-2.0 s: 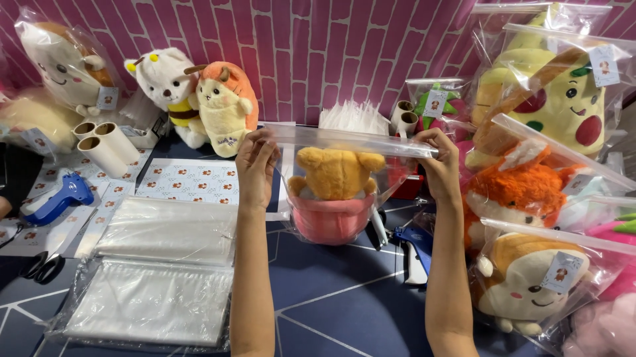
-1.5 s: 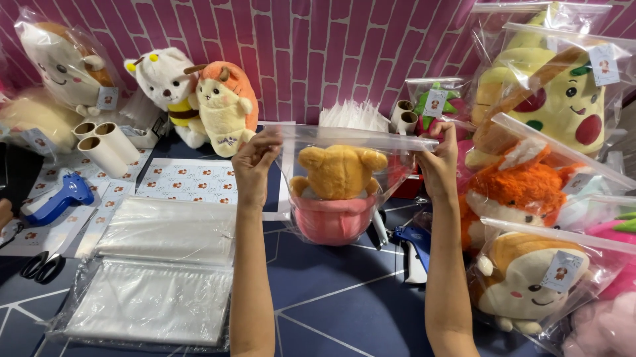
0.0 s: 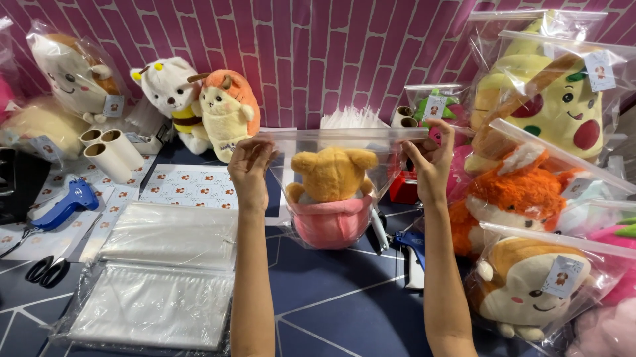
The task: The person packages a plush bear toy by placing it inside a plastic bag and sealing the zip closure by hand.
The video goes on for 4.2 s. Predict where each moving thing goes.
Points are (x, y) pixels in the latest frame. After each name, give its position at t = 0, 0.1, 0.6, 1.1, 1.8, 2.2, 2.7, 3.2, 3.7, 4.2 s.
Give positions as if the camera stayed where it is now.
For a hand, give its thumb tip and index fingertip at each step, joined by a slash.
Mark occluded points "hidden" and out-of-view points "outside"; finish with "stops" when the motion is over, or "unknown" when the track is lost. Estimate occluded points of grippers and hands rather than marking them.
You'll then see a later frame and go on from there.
left hand: (269, 145)/(267, 138) (267, 143)/(255, 137) (272, 141)/(276, 154) (270, 138)/(271, 153) (274, 141)/(273, 152) (293, 151)/(283, 147) (290, 150)/(277, 143) (288, 148)/(282, 140) (290, 153)/(297, 143) (290, 152)/(295, 140)
right hand: (405, 143)/(428, 122) (405, 144)/(418, 126) (408, 149)/(414, 151) (418, 154)/(418, 143) (419, 144)/(422, 140) (418, 142)/(419, 138) (420, 140)/(417, 127) (417, 143)/(419, 143) (438, 147)/(417, 146) (427, 145)/(420, 122)

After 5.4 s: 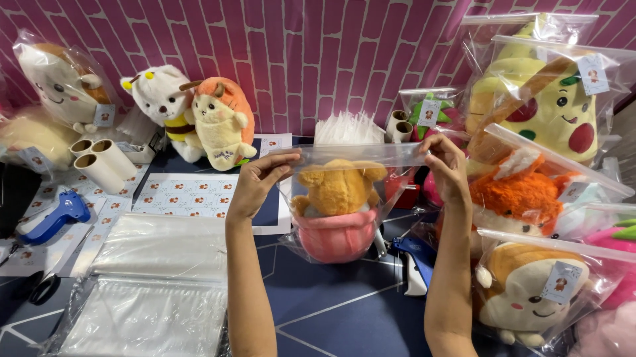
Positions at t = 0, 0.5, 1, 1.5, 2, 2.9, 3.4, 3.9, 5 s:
left hand: (289, 164)/(298, 155) (290, 164)/(295, 149) (283, 159)/(270, 135) (281, 156)/(286, 157) (280, 155)/(281, 167) (269, 166)/(274, 169) (285, 158)/(281, 157) (285, 150)/(285, 149) (375, 159)/(367, 137)
right hand: (425, 159)/(419, 149) (405, 163)/(405, 137) (400, 157)/(395, 152) (409, 153)/(406, 146) (411, 152)/(411, 156) (409, 158)/(394, 164) (404, 158)/(394, 153) (410, 160)/(405, 151) (406, 157)/(399, 152)

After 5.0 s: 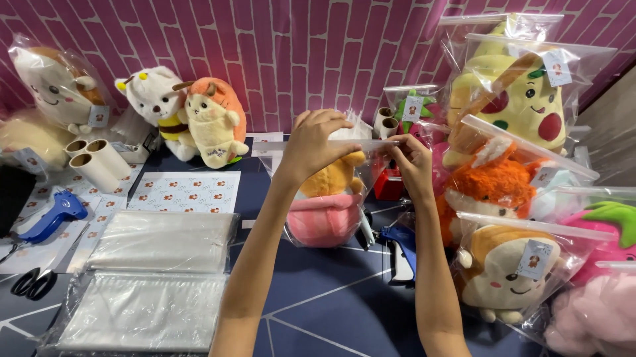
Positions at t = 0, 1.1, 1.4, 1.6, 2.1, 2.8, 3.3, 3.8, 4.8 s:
piece of clear tape: hidden hidden (392, 176) (393, 176) (396, 178) (391, 175) (372, 153) (368, 149) hidden
left hand: (359, 148)/(352, 128) (361, 144)/(356, 144) stops
right hand: (388, 146)/(382, 141) (390, 170)/(395, 173) (395, 168)/(396, 169) (395, 175)/(396, 176) (395, 184)/(394, 186) (400, 171)/(399, 169) (364, 154)/(382, 148) (363, 151)/(363, 142) (361, 146)/(420, 104)

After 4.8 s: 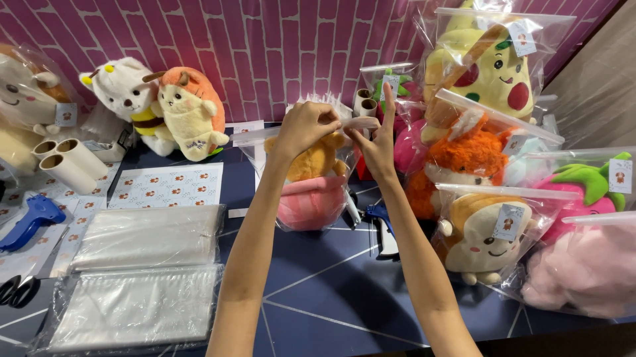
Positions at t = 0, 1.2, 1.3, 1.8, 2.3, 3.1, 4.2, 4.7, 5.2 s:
plush bear in clear zip bag: (309, 178) (301, 164) (301, 164) (299, 165) (298, 166) (298, 165) stops
piece of clear tape: hidden hidden hidden hidden (376, 156) (384, 169) (268, 145) (263, 142) (263, 142)
left hand: (340, 125)/(339, 124) (257, 130)/(250, 130) (261, 131)/(254, 132) (257, 131)/(251, 134) (257, 131)/(251, 135) (257, 131)/(252, 135) (263, 134)/(257, 134) stops
right hand: (340, 125)/(395, 79) (336, 108)/(378, 62) (337, 112)/(377, 68) (371, 149)/(375, 153) (376, 150)/(379, 152) (383, 167)/(386, 169) (264, 149)/(271, 146) (266, 146)/(266, 140) (265, 147)/(260, 138)

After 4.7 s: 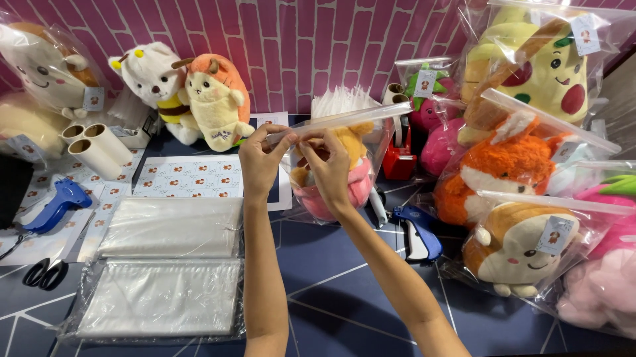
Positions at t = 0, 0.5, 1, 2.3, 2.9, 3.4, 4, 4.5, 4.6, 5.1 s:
plush bear in clear zip bag: (336, 167) (337, 167) (337, 168) (344, 175) (365, 182) (351, 182) (274, 119) (270, 106) (273, 103) (273, 95)
left hand: (297, 134)/(291, 131) (294, 134)/(291, 130) (298, 133)/(292, 129) (307, 146)/(315, 131) (336, 144)/(323, 125) (333, 214)/(322, 162) (263, 138)/(240, 118) (260, 118)/(236, 107) (262, 115)/(238, 105) (256, 109)/(239, 111)
right hand: (300, 144)/(300, 137) (299, 145)/(294, 135) (312, 151)/(302, 144) (346, 217)/(360, 189) (372, 211)/(400, 173) (379, 188)/(387, 173) (299, 117)/(302, 109) (302, 107)/(308, 99) (304, 106)/(320, 93) (335, 109)/(353, 81)

